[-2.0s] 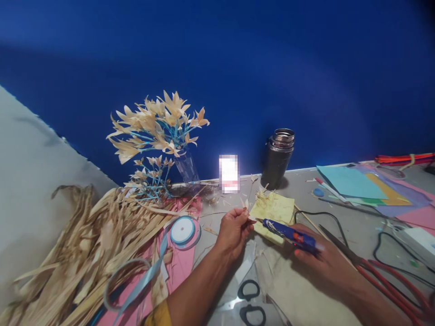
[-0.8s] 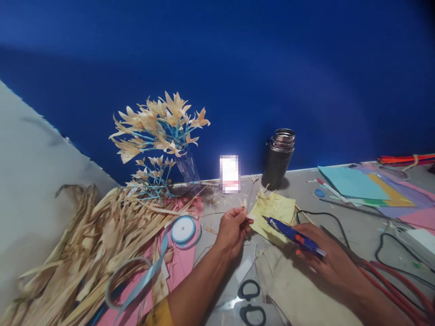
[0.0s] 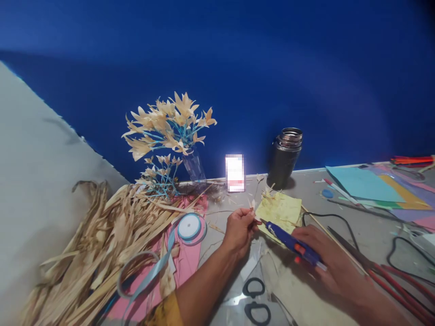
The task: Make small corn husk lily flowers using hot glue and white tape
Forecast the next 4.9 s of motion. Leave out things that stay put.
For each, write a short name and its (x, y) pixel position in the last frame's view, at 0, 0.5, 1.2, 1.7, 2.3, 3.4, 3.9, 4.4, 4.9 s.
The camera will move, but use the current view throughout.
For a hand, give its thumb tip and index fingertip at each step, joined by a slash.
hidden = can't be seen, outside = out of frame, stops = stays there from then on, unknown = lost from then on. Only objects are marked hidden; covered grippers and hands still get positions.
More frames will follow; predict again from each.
blue hot glue gun: (296, 245) (298, 244) (301, 241) (296, 243) (306, 243) (298, 250) stops
small corn husk flower on thin stem: (253, 206) (252, 205) (251, 205) (253, 206) (249, 202) (265, 215) (277, 223) stops
left hand: (258, 210)/(253, 215) (258, 209)/(252, 214) (257, 208)/(250, 213) (258, 209)/(251, 213) (256, 206)/(248, 210) (273, 218)/(264, 222) (282, 226)/(274, 229) stops
right hand: (296, 255)/(291, 243) (299, 256)/(294, 240) (300, 253)/(295, 238) (297, 254)/(292, 240) (314, 254)/(304, 245) (283, 218)/(280, 224) (282, 216)/(280, 220) stops

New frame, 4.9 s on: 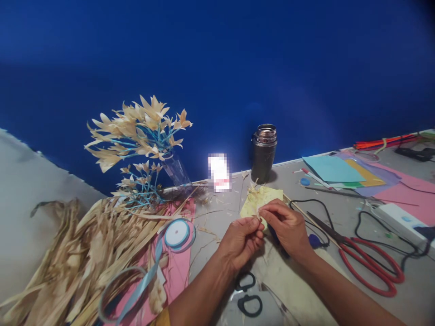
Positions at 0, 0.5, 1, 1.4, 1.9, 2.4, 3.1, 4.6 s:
small corn husk flower on thin stem: (260, 218) (262, 221) (255, 219) (258, 218) (258, 218) (255, 218) (259, 222) (224, 231)
left hand: (263, 219)/(260, 224) (266, 221)/(261, 225) (257, 218)/(255, 221) (255, 220)/(256, 223) (256, 220)/(255, 223) (257, 217)/(250, 223) (254, 224)/(258, 230) (229, 236)/(222, 244)
right hand: (261, 211)/(260, 215) (261, 213)/(260, 216) (265, 215)/(264, 218) (261, 220)/(261, 224) (260, 221)/(261, 225) (260, 220)/(259, 225) (269, 219)/(264, 222) (261, 220)/(262, 225)

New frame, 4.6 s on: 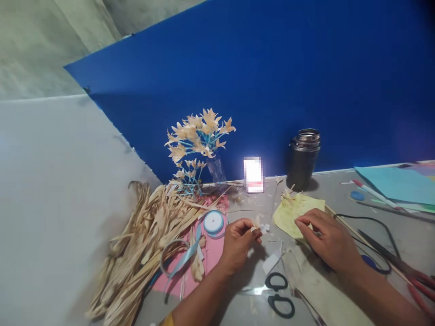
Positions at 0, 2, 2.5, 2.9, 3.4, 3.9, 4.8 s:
small corn husk flower on thin stem: (259, 224) hidden hidden hidden (115, 235) (208, 215) (227, 227)
white tape roll: (175, 258) (174, 257) (178, 260) (178, 262) (147, 249) (221, 264) (205, 281)
light blue ribbon: (190, 252) (190, 252) (190, 252) (190, 252) (180, 267) (221, 281) (225, 299)
left hand: (264, 228)/(256, 235) (155, 250)/(161, 251) (161, 246)/(165, 248) (159, 241)/(165, 240) (104, 239)/(109, 236) (205, 221)/(207, 224) (231, 233)/(223, 236)
right hand: (298, 222)/(298, 228) (263, 281)/(274, 283) (263, 277)/(270, 283) (263, 276)/(272, 279) (265, 271)/(266, 278) (244, 255)/(235, 248) (251, 240)/(255, 250)

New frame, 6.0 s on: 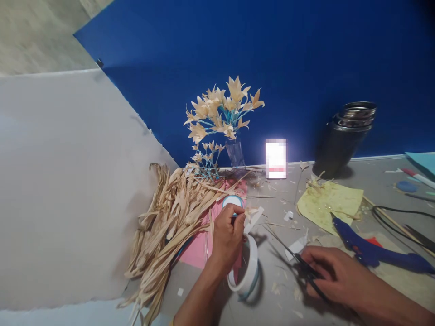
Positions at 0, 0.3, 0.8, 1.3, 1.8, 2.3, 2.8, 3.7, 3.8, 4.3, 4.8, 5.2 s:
small corn husk flower on thin stem: (250, 215) (255, 213) (253, 211) (258, 217) (245, 229) (245, 224) (249, 225) (257, 224) (252, 223) (229, 224) (260, 232) (264, 224)
white tape roll: (243, 264) (247, 266) (247, 264) (245, 271) (230, 279) (241, 279) (240, 280) (250, 285) (243, 280) (232, 250) (224, 227) (224, 227)
small black-handled scissors: (295, 257) (292, 259) (296, 265) (290, 262) (280, 263) (281, 260) (287, 259) (288, 263) (288, 262) (283, 262) (293, 268) (310, 263)
light blue ribbon: (254, 283) (252, 281) (250, 279) (253, 285) (254, 272) (252, 275) (252, 277) (253, 277) (253, 275) (255, 267) stops
left hand: (241, 214)/(246, 218) (246, 216)/(249, 220) (248, 215)/(249, 219) (254, 219)/(252, 226) (238, 227)/(239, 233) (240, 226)/(241, 230) (248, 226)/(243, 232) (256, 229)/(254, 234) (243, 225)/(242, 230) (228, 226)/(222, 231) (267, 237)/(259, 241) (267, 227)/(264, 232)
right hand: (308, 286)/(313, 285) (301, 285)/(311, 282) (308, 290)/(319, 287) (297, 282)/(310, 286) (291, 273)/(288, 271) (290, 271)/(289, 271) (292, 277)/(300, 280) (292, 275)/(307, 283) (294, 272)/(305, 281) (296, 268)/(295, 268) (309, 275)/(311, 277) (330, 284)/(324, 278)

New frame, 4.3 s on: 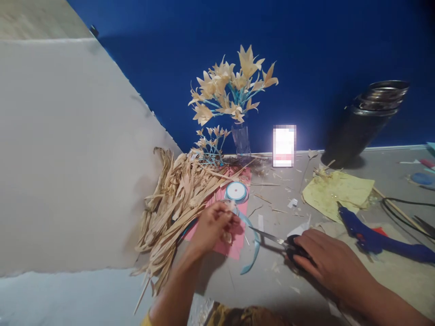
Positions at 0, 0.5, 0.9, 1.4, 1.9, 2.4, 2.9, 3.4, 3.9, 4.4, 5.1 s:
small corn husk flower on thin stem: (232, 207) (263, 216) (267, 209) (267, 210) (277, 210) (288, 218) (277, 208) (294, 221) (301, 213) (301, 225) (271, 188)
white tape roll: (234, 231) (226, 211) stops
small black-handled scissors: (283, 244) (293, 250) (309, 246) (303, 250) (304, 254) (308, 250) stops
strip of white tape: (260, 224) (265, 229) (269, 219) (272, 210) (282, 217) (296, 228) (297, 221) (297, 214) (315, 218) (310, 226) (416, 204)
left hand: (232, 209)/(225, 214) (270, 221)/(261, 224) (270, 211)/(267, 216) (269, 211)/(270, 220) (282, 214)/(280, 219) (285, 218)/(287, 221) (291, 215)/(282, 214) (291, 217)/(280, 216) (281, 214)/(279, 217) (296, 222)/(306, 229) (272, 187)/(265, 188)
right hand: (296, 249)/(294, 249) (308, 256)/(309, 258) (327, 264)/(321, 259) (328, 261)/(316, 251) (328, 258)/(317, 255) (304, 214)/(296, 216) (300, 205)/(303, 220) (303, 203)/(304, 215) (312, 204)/(316, 219) (309, 210)/(311, 225) (381, 187)/(388, 204)

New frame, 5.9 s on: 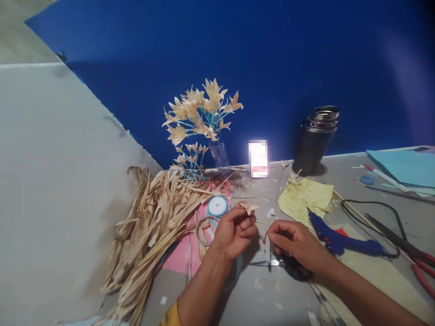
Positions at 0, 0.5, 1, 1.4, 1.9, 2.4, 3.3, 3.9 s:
small corn husk flower on thin stem: (249, 208) (253, 199) (260, 195) stops
strip of white tape: (268, 249) (329, 210) (286, 223) (278, 217) (279, 229) (279, 229) (280, 234) (277, 240)
left hand: (247, 212)/(241, 210) (253, 200)/(247, 199) (263, 210)/(261, 210) (274, 220)/(269, 225) (282, 223)/(277, 228) (284, 226)/(286, 230) (279, 234)/(285, 237) (276, 233)/(276, 239)
right hand: (265, 235)/(268, 244) (314, 203)/(320, 211) (288, 207)/(293, 222) (284, 210)/(285, 220) (285, 225)/(278, 229) (288, 224)/(281, 230) (283, 224)/(282, 232) (281, 229)/(277, 234)

